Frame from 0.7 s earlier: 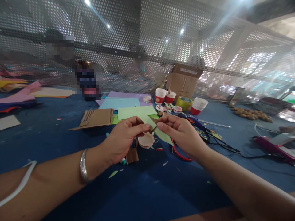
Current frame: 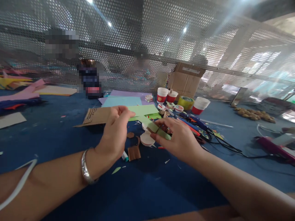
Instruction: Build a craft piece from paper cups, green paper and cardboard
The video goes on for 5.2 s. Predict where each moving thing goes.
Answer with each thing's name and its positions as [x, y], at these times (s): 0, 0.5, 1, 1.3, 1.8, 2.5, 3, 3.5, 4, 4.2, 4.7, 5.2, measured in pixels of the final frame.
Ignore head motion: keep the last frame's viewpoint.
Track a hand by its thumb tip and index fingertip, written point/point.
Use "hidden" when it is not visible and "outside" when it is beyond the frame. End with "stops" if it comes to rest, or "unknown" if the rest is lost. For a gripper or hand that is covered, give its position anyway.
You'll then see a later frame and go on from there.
green paper strip with cardboard piece: [155, 129] [150, 137] [150, 136] [154, 130] [157, 125] [151, 119] [148, 121] [148, 121] [148, 121] [148, 121] [146, 119] [148, 121]
cut-off paper cup bottom: [147, 139] [147, 141] [148, 141] [151, 131] [155, 124] [150, 118] [150, 121] [150, 121] [151, 121] [151, 121] [147, 118] [149, 120]
left hand: [133, 111]/[128, 112] [137, 111]/[133, 113] [139, 111]/[135, 113] [139, 112]/[131, 112] [155, 121]/[151, 124] [152, 121]/[149, 120] [152, 117]/[153, 118] [155, 121]/[154, 119] [156, 121]/[155, 121] [155, 120]/[152, 127] [151, 117]/[150, 121] [152, 119]/[151, 122]
right hand: [153, 134]/[155, 125] [146, 141]/[151, 135] [146, 140]/[150, 133] [151, 134]/[153, 124] [154, 131]/[155, 118] [159, 126]/[158, 117] [156, 129]/[155, 119] [157, 128]/[155, 119] [157, 128]/[156, 118] [156, 129]/[155, 118] [158, 128]/[156, 120] [159, 122]/[158, 121]

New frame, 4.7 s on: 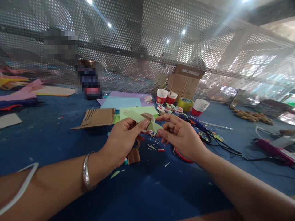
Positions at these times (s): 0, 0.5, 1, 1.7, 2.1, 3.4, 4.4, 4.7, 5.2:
green paper strip with cardboard piece: [146, 122] [148, 124] [151, 127] [146, 122] [143, 118] [148, 122] [151, 124] [153, 130] [160, 131]
cut-off paper cup bottom: [147, 121] [149, 123] [151, 125] [147, 121] [143, 117] [148, 120] [150, 123] [153, 129] [156, 131]
small dark thread snips: hidden hidden hidden [180, 130] [180, 130] [180, 129] [174, 126] [172, 117] [167, 120]
left hand: [151, 119]/[149, 123] [152, 122]/[151, 124] [156, 125]/[156, 126] [151, 120]/[146, 126] [148, 118]/[144, 119] [153, 123]/[149, 122] [155, 124]/[155, 124] [160, 130]/[160, 126] [162, 128]/[160, 130]
right hand: [158, 131]/[156, 122] [160, 124]/[158, 123] [158, 129]/[156, 129] [179, 130]/[183, 132] [187, 129]/[188, 131] [192, 136]/[190, 137] [175, 127]/[178, 126] [164, 127]/[168, 124] [160, 129]/[165, 128]

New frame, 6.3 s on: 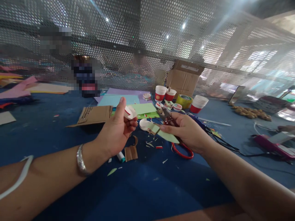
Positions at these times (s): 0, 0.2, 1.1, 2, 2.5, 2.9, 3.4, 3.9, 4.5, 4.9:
green paper strip with cardboard piece: [157, 130] [154, 142] stops
cut-off paper cup bottom: [130, 113] [133, 116] [146, 120] [142, 119] [143, 120] [144, 120] [144, 121] [143, 121] [148, 123] [146, 120]
small dark thread snips: [168, 117] [165, 122] [165, 120] [153, 129] [154, 130] [155, 130] [155, 131] [161, 130] [162, 127] [165, 126]
left hand: [127, 97]/[134, 113] [131, 97]/[137, 118] [145, 112]/[150, 123] [143, 111]/[144, 119] [145, 110]/[144, 121] [145, 110]/[144, 123] [144, 112]/[144, 123] [143, 111]/[142, 124] [147, 116]/[146, 125] [156, 124]/[145, 123]
right hand: [158, 129]/[161, 123] [158, 131]/[162, 131] [153, 128]/[155, 128] [153, 128]/[155, 138] [148, 136]/[157, 144] [149, 135]/[159, 144] [150, 135]/[160, 145] [149, 136]/[161, 138] [152, 132]/[154, 131] [159, 131]/[161, 131]

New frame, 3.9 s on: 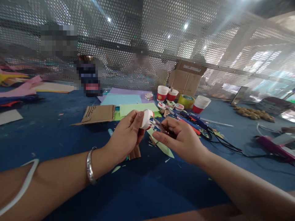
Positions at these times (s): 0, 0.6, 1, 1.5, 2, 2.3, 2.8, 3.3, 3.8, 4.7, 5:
cut-off paper cup bottom: [147, 120] [151, 122] [150, 119] [152, 121] [152, 126] [150, 127] [148, 130] [148, 132] [149, 133] [137, 115] [148, 128]
small dark thread snips: [165, 129] [165, 126] [168, 125] [170, 126] [168, 128] [168, 131] [164, 137] [163, 139] [164, 140] [169, 124] [166, 129]
left hand: [147, 110]/[145, 123] [151, 115]/[149, 124] [160, 124]/[149, 122] [162, 126]/[153, 121] [166, 134]/[161, 129] [166, 130]/[159, 127] [160, 131]/[155, 128] [163, 135]/[156, 131] [164, 139]/[158, 133] [149, 115]/[139, 108] [155, 128]/[148, 118]
right hand: [153, 135]/[164, 137] [156, 131]/[157, 130] [162, 130]/[164, 130] [164, 131]/[167, 132] [164, 134]/[165, 133] [163, 136]/[164, 135] [159, 142]/[159, 142] [159, 146]/[161, 146] [159, 147]/[163, 148] [166, 127]/[168, 130] [162, 132]/[161, 135]

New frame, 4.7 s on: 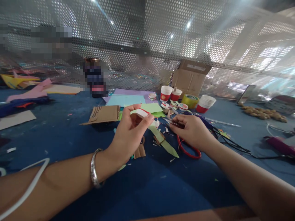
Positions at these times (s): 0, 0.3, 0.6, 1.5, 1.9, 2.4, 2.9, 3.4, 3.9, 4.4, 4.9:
green paper strip with cardboard piece: [161, 140] [161, 140] [161, 140] [164, 131] [162, 128] [148, 114] [145, 114] [146, 115] [147, 121] [148, 106] [146, 105]
cut-off paper cup bottom: [142, 115] [153, 127] [148, 130] [156, 157] stops
small dark thread snips: [173, 123] [171, 129] [169, 130] [171, 115] [173, 114] [169, 120] [172, 123] [177, 122] [167, 130] [171, 116] hidden
left hand: [154, 114]/[143, 107] [160, 127]/[152, 117] [152, 132]/[148, 112] [156, 129]/[152, 124] [164, 127]/[158, 124] [153, 114]/[151, 113] [149, 114]/[146, 111] [152, 116]/[149, 114] [153, 117]/[154, 122] [156, 117]/[151, 112] [155, 117]/[149, 113]
right hand: [171, 126]/[173, 129] [166, 132]/[165, 134] [161, 132]/[161, 136] [165, 126]/[169, 128] [166, 121]/[168, 123] [166, 121]/[173, 130] [168, 121]/[177, 132] [166, 125]/[176, 127] [159, 136]/[162, 134] [166, 120]/[167, 126] [164, 120]/[166, 134]

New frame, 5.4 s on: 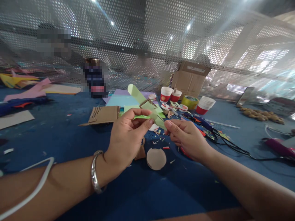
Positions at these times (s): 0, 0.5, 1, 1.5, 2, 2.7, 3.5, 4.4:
green paper strip with cardboard piece: [147, 106] [146, 105] [146, 106] [148, 107] [149, 108] [148, 107] [157, 120] [153, 119]
left hand: [157, 119]/[150, 114] [157, 118]/[150, 114] [157, 119]/[150, 114] [158, 121]/[152, 116] [159, 122]/[153, 117] [155, 116]/[150, 117] [163, 121]/[150, 114] [163, 121]/[157, 119]
right hand: [165, 121]/[167, 136] [165, 121]/[168, 136] [164, 120]/[171, 137] [164, 121]/[172, 136] [164, 120]/[172, 135] [164, 121]/[174, 136] [161, 129]/[162, 129] [162, 128]/[166, 137]

